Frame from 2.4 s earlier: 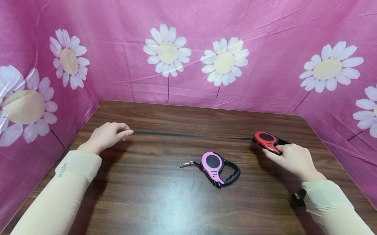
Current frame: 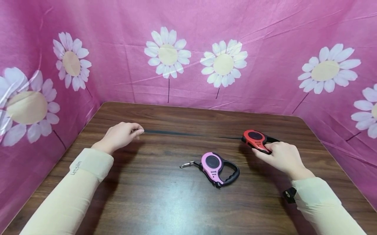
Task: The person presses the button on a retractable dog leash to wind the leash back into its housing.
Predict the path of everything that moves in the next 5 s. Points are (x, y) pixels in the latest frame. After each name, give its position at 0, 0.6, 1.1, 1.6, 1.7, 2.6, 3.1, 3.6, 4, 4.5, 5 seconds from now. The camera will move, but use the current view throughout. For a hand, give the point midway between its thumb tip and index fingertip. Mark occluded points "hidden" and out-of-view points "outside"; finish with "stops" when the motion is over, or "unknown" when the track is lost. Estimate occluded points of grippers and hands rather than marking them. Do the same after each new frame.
red retractable dog leash: (256, 139) (254, 139) (252, 139) (250, 138) (249, 138) (242, 137) (239, 137) (237, 136) (236, 137) (233, 136) (231, 134)
left hand: (145, 132) (149, 132) (152, 133) (154, 132) (155, 132) (162, 132) (166, 132) (166, 132) (168, 132) (171, 132) (174, 131)
right hand: (270, 156) (267, 155) (266, 155) (263, 155) (262, 154) (256, 154) (253, 153) (251, 153) (249, 153) (247, 152) (244, 149)

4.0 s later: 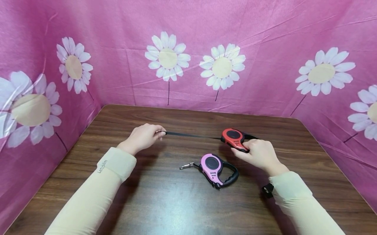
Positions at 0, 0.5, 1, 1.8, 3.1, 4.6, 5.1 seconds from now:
red retractable dog leash: (234, 138) (232, 137) (230, 135) (226, 133) (215, 132) stops
left hand: (168, 133) (171, 133) (174, 132) (178, 131) (187, 133) (195, 133) (192, 136)
right hand: (248, 154) (246, 153) (243, 150) (239, 147) (226, 146) (221, 146) (223, 147)

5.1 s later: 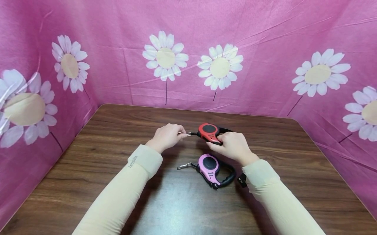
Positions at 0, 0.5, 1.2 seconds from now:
left hand: (190, 136) (187, 138) (184, 141)

